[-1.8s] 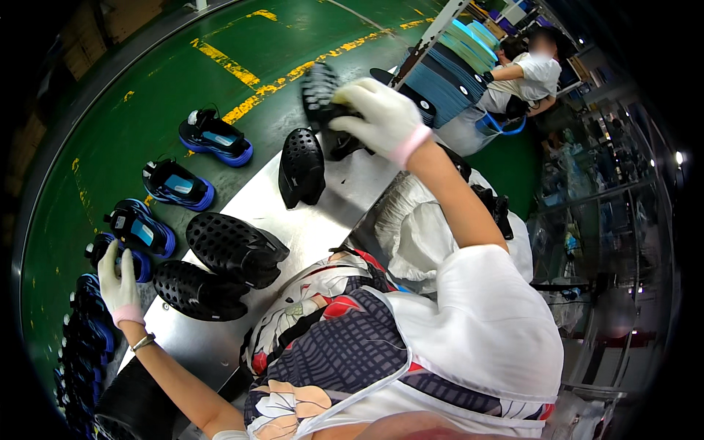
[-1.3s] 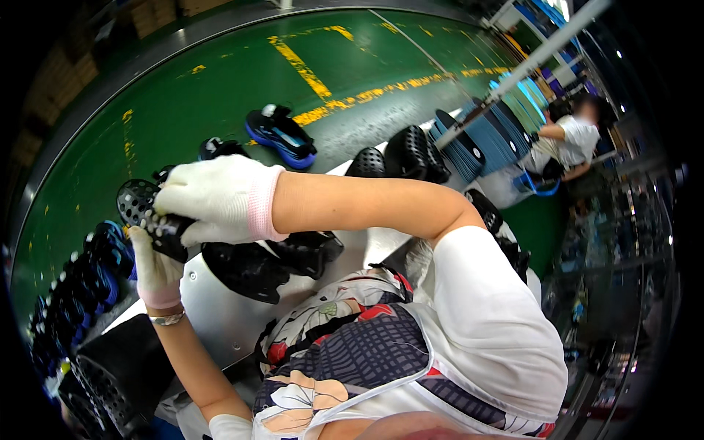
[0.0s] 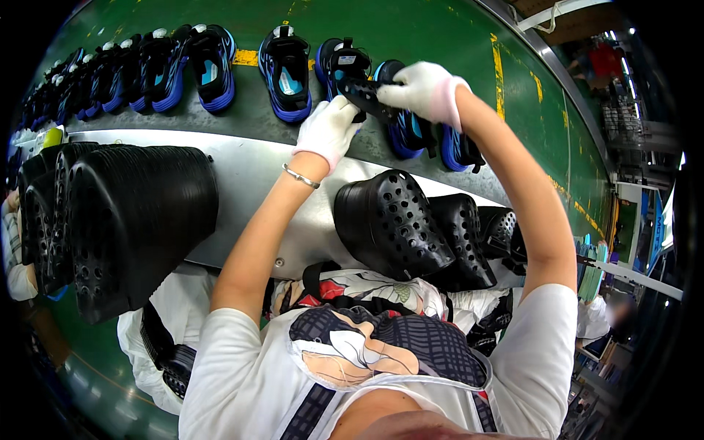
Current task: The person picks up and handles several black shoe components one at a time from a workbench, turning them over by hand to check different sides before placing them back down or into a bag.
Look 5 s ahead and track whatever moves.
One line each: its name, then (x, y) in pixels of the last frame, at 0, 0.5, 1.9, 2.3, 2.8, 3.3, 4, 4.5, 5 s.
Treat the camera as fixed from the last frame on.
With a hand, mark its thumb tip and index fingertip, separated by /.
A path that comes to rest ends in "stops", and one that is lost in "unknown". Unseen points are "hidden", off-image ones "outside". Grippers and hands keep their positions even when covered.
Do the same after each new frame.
black perforated shoe insert: hidden hidden (486, 211) (522, 205) (373, 133) (396, 123) (365, 90) hidden hidden
black and blue sneaker: (342, 69) (335, 68) (315, 73) stops
black and blue sneaker: (406, 121) (406, 121) (406, 121) (406, 121) (406, 121) (406, 121) (353, 85) (340, 86) (331, 91)
left hand: (358, 124)/(355, 116) (355, 126)/(346, 121) (344, 108)/(337, 90) (360, 104)/(354, 90) (348, 51)/(379, 62) (369, 109)/(360, 96) (376, 143)/(369, 132) (361, 135)/(354, 125) (344, 120)/(339, 115)
right hand: (380, 97)/(402, 101) (346, 95)/(345, 87) (478, 231)/(494, 214) (511, 232)/(531, 212) (401, 170)/(404, 112) (409, 139)/(431, 134) (361, 108)/(368, 105) (354, 99)/(348, 93) (336, 82)/(331, 73)

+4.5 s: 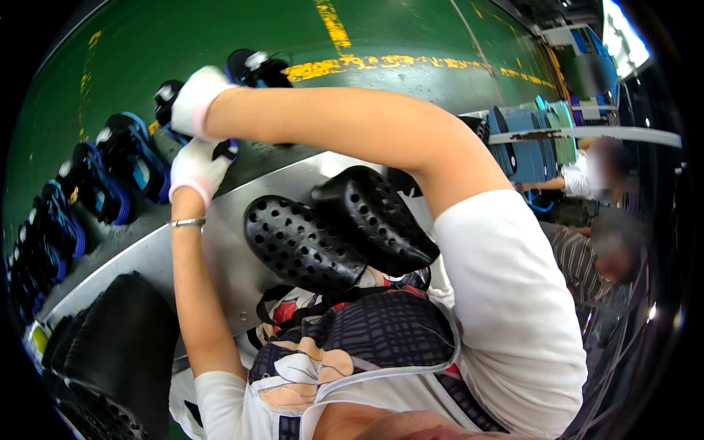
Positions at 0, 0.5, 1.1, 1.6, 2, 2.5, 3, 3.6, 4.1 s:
black perforated shoe insert: hidden hidden (463, 136) (466, 134) (362, 92) (176, 143) (217, 130) (242, 107) hidden
black and blue sneaker: (187, 119) (188, 126) (167, 114) (146, 136) stops
black and blue sneaker: (260, 73) (260, 73) (260, 73) (260, 73) (260, 73) (260, 73) (260, 73) (200, 98) (198, 102)
left hand: (229, 151)/(220, 144) (209, 147)/(204, 143) (197, 140)/(181, 123) (187, 138)/(174, 116) (228, 108)/(250, 79) (158, 147)/(176, 114) (203, 156)/(200, 142) (253, 142)/(245, 126) (252, 138)/(245, 131)
right hand: (198, 127)/(193, 123) (177, 122)/(171, 115) (478, 135)/(477, 129) (471, 149)/(478, 137) (396, 157)/(408, 128) (235, 177)/(255, 146) (246, 135)/(267, 121) (246, 90)/(278, 87) (209, 111)/(228, 97)

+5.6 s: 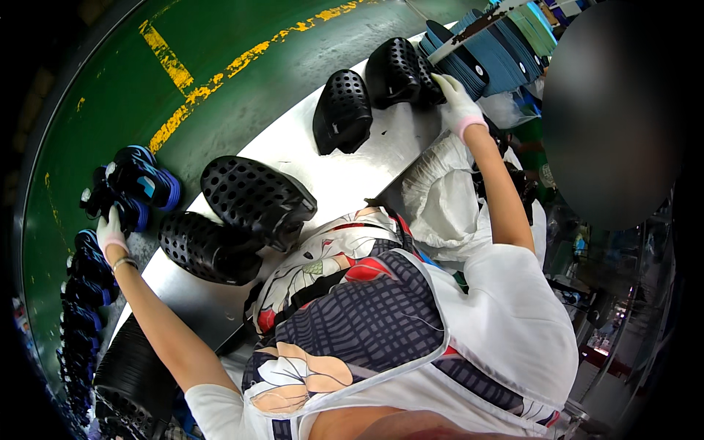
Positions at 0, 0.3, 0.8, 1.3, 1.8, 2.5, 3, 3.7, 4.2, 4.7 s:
stack of black shoe inserts: (429, 81) (432, 79) (445, 81) (432, 70) (415, 57) (415, 60) (422, 58) (418, 65) stops
stack of black shoe inserts: (342, 112) (342, 112) (342, 112) (342, 112) (342, 112) (370, 93) (383, 97) stops
left hand: (111, 206)/(108, 213) (108, 221)/(93, 221) (93, 184)/(78, 173) (119, 144)/(107, 123) (268, 88)/(260, 59) (363, 78)/(353, 91) (373, 63)/(337, 65) (132, 260)/(99, 242) (212, 295)/(192, 286) (218, 274)/(197, 262)
right hand: (448, 102)/(435, 76) (447, 98)/(443, 76) (449, 100)/(453, 89) (432, 88)/(438, 60) (397, 84)/(430, 46) (418, 89)/(436, 57) (424, 93)/(451, 59) (325, 200)/(328, 190) (305, 183)/(306, 175) (315, 175)/(304, 159)

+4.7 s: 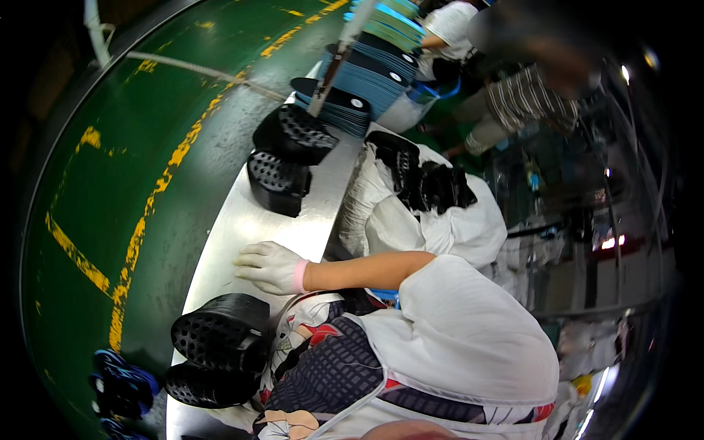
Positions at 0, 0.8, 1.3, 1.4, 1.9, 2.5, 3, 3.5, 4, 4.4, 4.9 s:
blue chair with wooden seat: hidden hidden hidden hidden hidden (423, 402) (406, 380) (406, 376) (399, 369) (404, 356) (396, 350)
left hand: (228, 391)/(206, 388) (230, 392)/(214, 385) (237, 388)/(214, 378) (238, 386)/(214, 378) (248, 386)/(223, 382) (356, 409)/(351, 405) (423, 390)/(426, 396) (434, 394)/(442, 398) (431, 393)/(435, 389) (449, 372)/(454, 369) (430, 336)/(435, 332)
right hand: (257, 281)/(241, 274) (269, 273)/(246, 268) (268, 271)/(247, 267) (261, 270)/(241, 266) (256, 278)/(232, 268) (239, 266)/(223, 248) (216, 346)/(197, 342) (243, 418)/(233, 416) (266, 425)/(257, 423) (288, 437)/(279, 434) (249, 418)/(244, 411)

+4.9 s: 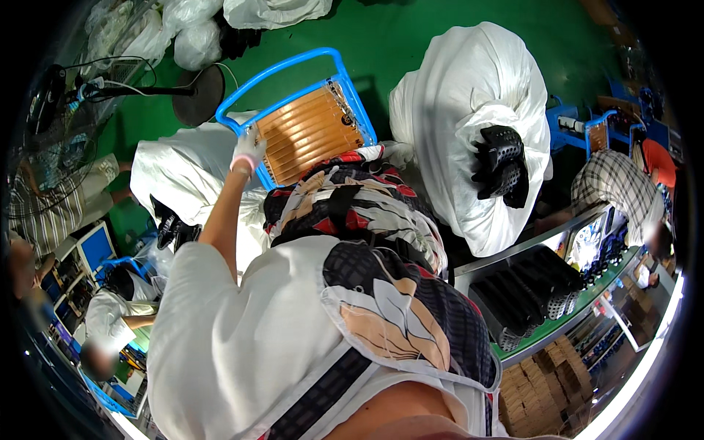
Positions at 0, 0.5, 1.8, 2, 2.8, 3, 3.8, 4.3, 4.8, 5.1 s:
blue chair with wooden seat: (305, 132) (302, 135) (323, 112) (334, 81) outside stops
left hand: (264, 141)/(256, 128) (287, 220)/(282, 216) (295, 151)/(305, 148) (297, 121)/(302, 119) (300, 150)/(289, 147) (294, 141)/(287, 143) (269, 92)/(269, 103) (247, 51)/(239, 46) (244, 49)/(242, 38) (247, 45)/(243, 39)
right hand: (432, 271)/(432, 264) (468, 160)/(467, 152) (333, 40)/(344, 33) (368, 12)/(379, 8) (400, 80)/(405, 71) (376, 95)/(387, 96) (351, 55)/(355, 61) (238, 42)/(235, 42) (251, 20)/(252, 19) (258, 27)/(256, 21)

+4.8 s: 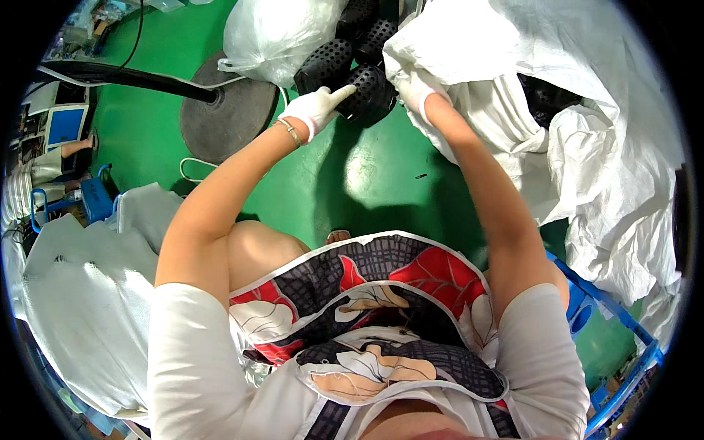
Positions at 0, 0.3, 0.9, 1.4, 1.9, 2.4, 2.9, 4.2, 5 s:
black perforated shoe insert: hidden hidden hidden hidden hidden (557, 113) (380, 153) (376, 180) (376, 180)
black perforated shoe insert: hidden hidden hidden hidden hidden hidden hidden (552, 102) (332, 169)
left hand: (336, 116)/(353, 87) (347, 112)/(354, 89) (351, 118)/(359, 81) (373, 122)/(379, 104) (462, 36)/(459, 9) (377, 121)/(396, 96) (369, 162)/(376, 167) (355, 163)/(359, 155) (329, 163)/(337, 151)
right hand: (401, 73)/(405, 67) (398, 96)/(406, 76) (507, 90)/(507, 98) (529, 93)/(546, 71) (547, 93)/(554, 82) (572, 111)/(565, 100) (402, 121)/(407, 135) (567, 101)/(562, 91) (526, 114)/(526, 108)

